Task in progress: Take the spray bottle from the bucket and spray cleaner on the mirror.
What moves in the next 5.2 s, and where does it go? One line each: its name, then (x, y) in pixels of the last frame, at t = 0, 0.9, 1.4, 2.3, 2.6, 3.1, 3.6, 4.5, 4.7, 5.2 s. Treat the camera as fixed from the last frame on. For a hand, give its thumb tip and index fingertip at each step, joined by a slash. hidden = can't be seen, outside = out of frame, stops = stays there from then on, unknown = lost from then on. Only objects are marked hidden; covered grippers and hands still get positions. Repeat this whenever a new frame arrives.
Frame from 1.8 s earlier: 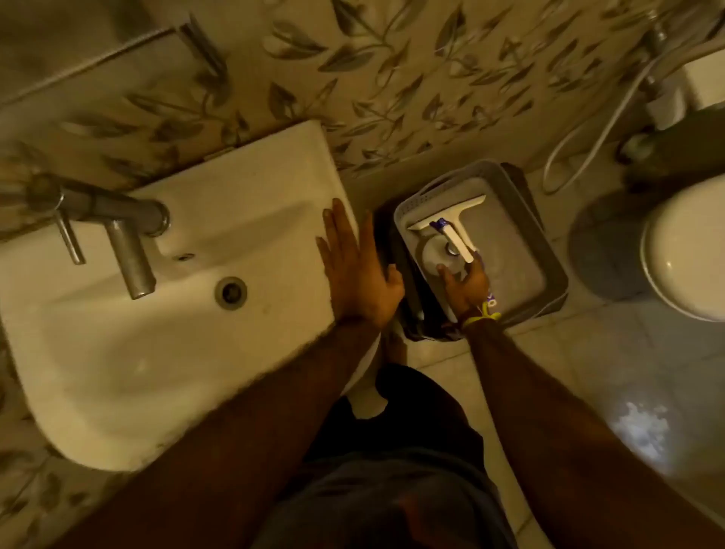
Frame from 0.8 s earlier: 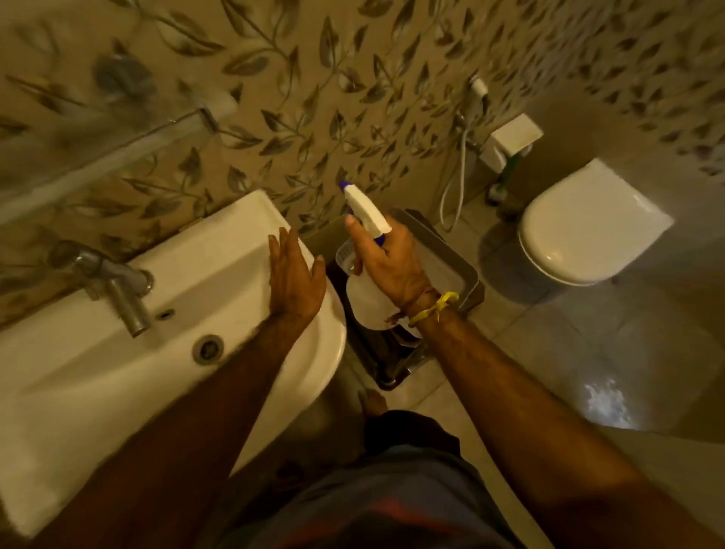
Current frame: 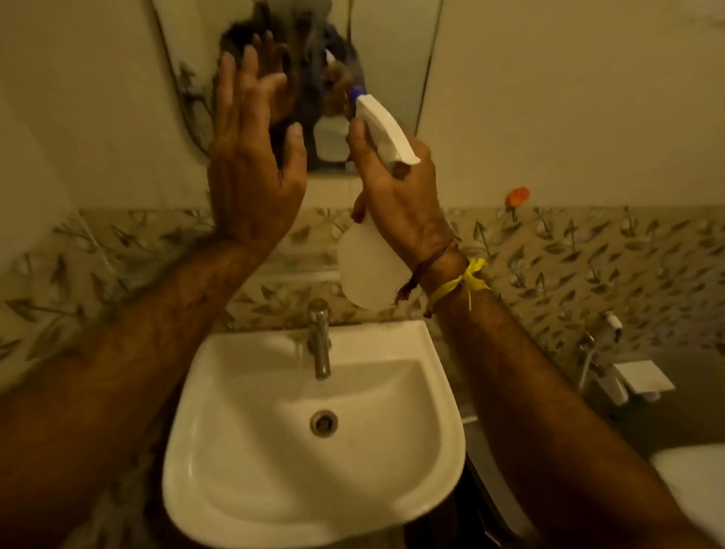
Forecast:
translucent spray bottle with white trigger head and blue nozzle: (378, 223) outside outside outside outside outside (357, 2) (286, 124) (305, 168) (338, 180)
left hand: (294, 125)/(277, 81) outside outside outside outside outside outside outside outside outside
right hand: (357, 128)/(360, 119) outside outside outside outside outside outside (219, 10)/outside (240, 79)/(251, 92) (286, 132)/(294, 139)

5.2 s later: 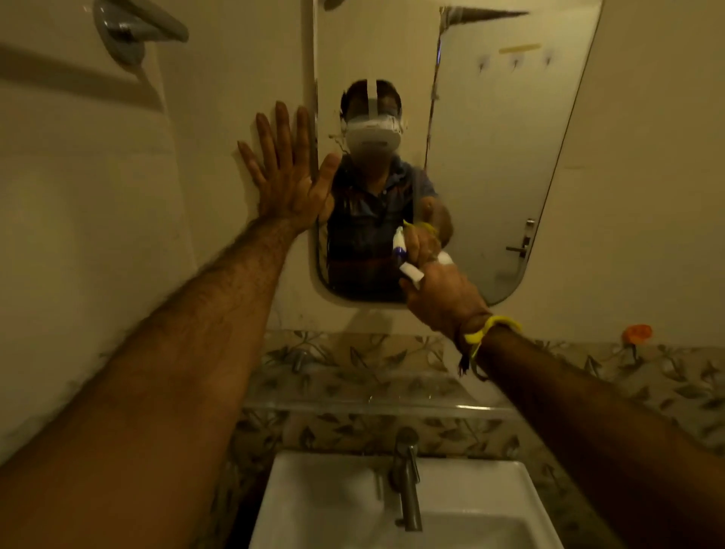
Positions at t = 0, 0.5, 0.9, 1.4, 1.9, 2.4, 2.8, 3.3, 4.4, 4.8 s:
translucent spray bottle with white trigger head and blue nozzle: (451, 319) (461, 232) (473, 158) (548, 159) (478, 206) (515, 213) (509, 245) (503, 272) (493, 371) (419, 355)
left hand: (330, 155)/(295, 115) (333, 80)/(302, 36) (346, 97)/(307, 37) (354, 104)/(317, 35) (359, 106)/(317, 37) (359, 117)/(313, 51) (367, 159)/(325, 106) (363, 171)/(314, 109) (330, 217)/(292, 183) (327, 216)/(292, 182)
right hand: (405, 275)/(408, 278) (416, 150)/(420, 161) (432, 48)/(440, 56) (546, 35)/(552, 60) (440, 113)/(448, 124) (494, 117)/(496, 127) (487, 162)/(493, 169) (487, 184)/(489, 192) (462, 291)/(471, 307) (373, 284)/(380, 290)

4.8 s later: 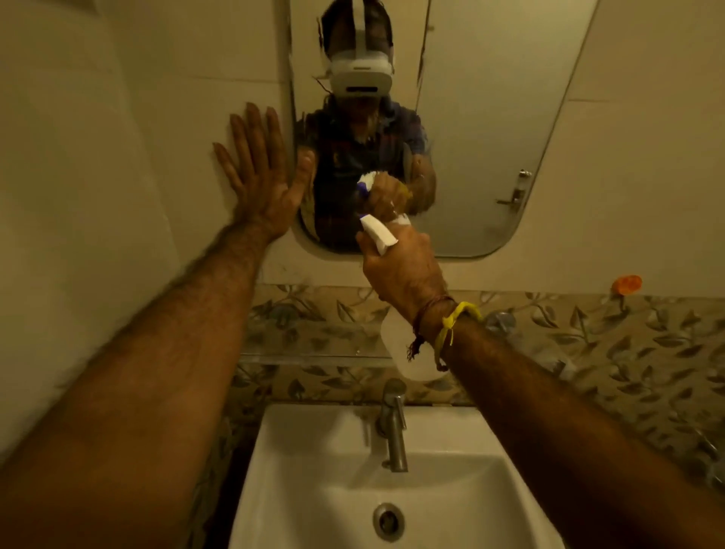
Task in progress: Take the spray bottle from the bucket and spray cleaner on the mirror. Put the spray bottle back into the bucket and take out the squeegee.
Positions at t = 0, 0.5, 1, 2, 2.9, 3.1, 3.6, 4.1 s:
translucent spray bottle with white trigger head and blue nozzle: (408, 308) (429, 316) (525, 317) (488, 137) (570, 349) (639, 442) outside outside
left hand: (308, 157)/(267, 116) (316, 162)/(270, 121) (328, 144)/(268, 109) (330, 91)/(275, 12) (499, 289)/(464, 240) (544, 403)/(528, 356) outside/(551, 499) outside/(551, 519)
right hand: (359, 233)/(367, 240) (386, 239)/(393, 247) (502, 231)/(507, 245) outside (566, 249)/(560, 266) (637, 351)/(623, 365) outside (597, 529)/(597, 529)

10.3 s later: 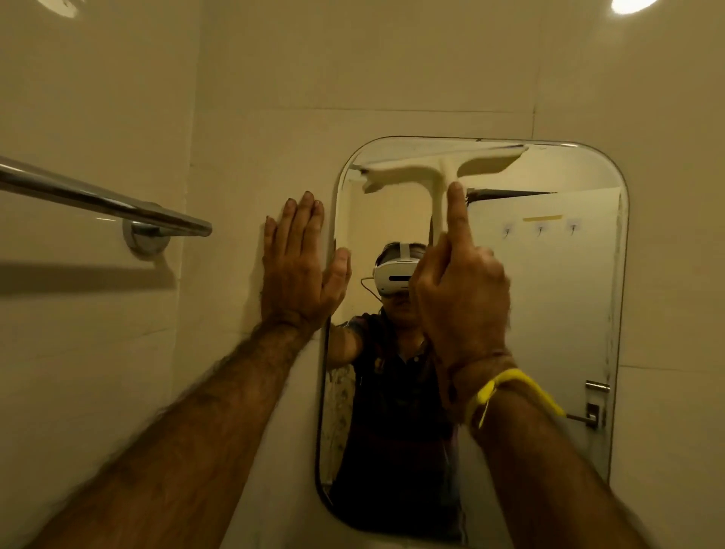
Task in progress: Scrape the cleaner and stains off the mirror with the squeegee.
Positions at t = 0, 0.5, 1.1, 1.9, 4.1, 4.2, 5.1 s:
white squeegee with blue handle: (452, 190) (482, 181) (514, 221) (608, 197) hidden (423, 228) (403, 277)
left hand: (339, 248)/(314, 205) (358, 263)/(335, 206) stops
right hand: (441, 242)/(466, 187) (462, 231)/(498, 178) (487, 274)/(526, 226) (585, 232)/(629, 187) unknown

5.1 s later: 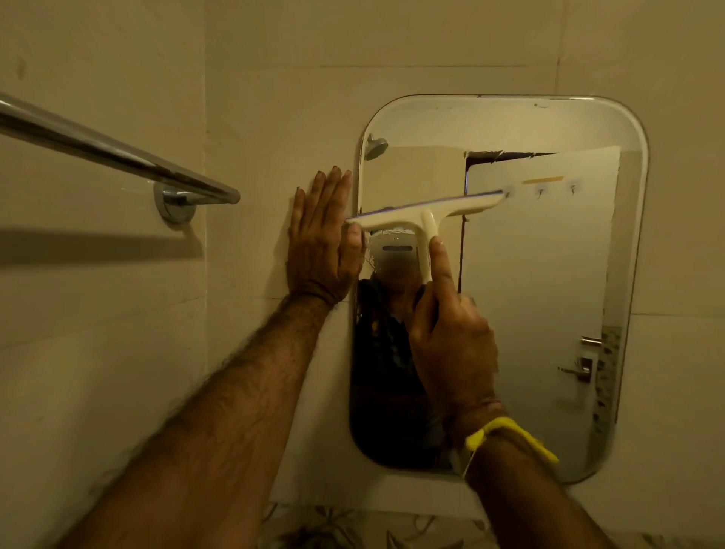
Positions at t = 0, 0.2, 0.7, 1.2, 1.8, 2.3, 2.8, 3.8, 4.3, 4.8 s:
white squeegee with blue handle: (433, 238) (448, 265) (529, 228) (592, 248) (611, 266) (588, 275) (482, 296) (436, 271) (435, 297) (483, 335)
left hand: (351, 220)/(341, 176) (364, 242)/(351, 193) (388, 253)/(364, 194) (393, 251)/(367, 193) (391, 252)/(365, 193) (388, 252)/(365, 196) (372, 251)/(357, 197) (354, 261)/(341, 215) (375, 275)/(357, 222) (385, 283)/(367, 224)
right hand: (427, 291)/(443, 246) (442, 319)/(461, 273) (508, 276)/(543, 233) (572, 286)/(613, 247) (584, 292)/(633, 265) (555, 304)/(605, 276) (458, 343)/(495, 299) (435, 329)/(448, 282) (435, 352)/(445, 308) (467, 394)/(490, 350)

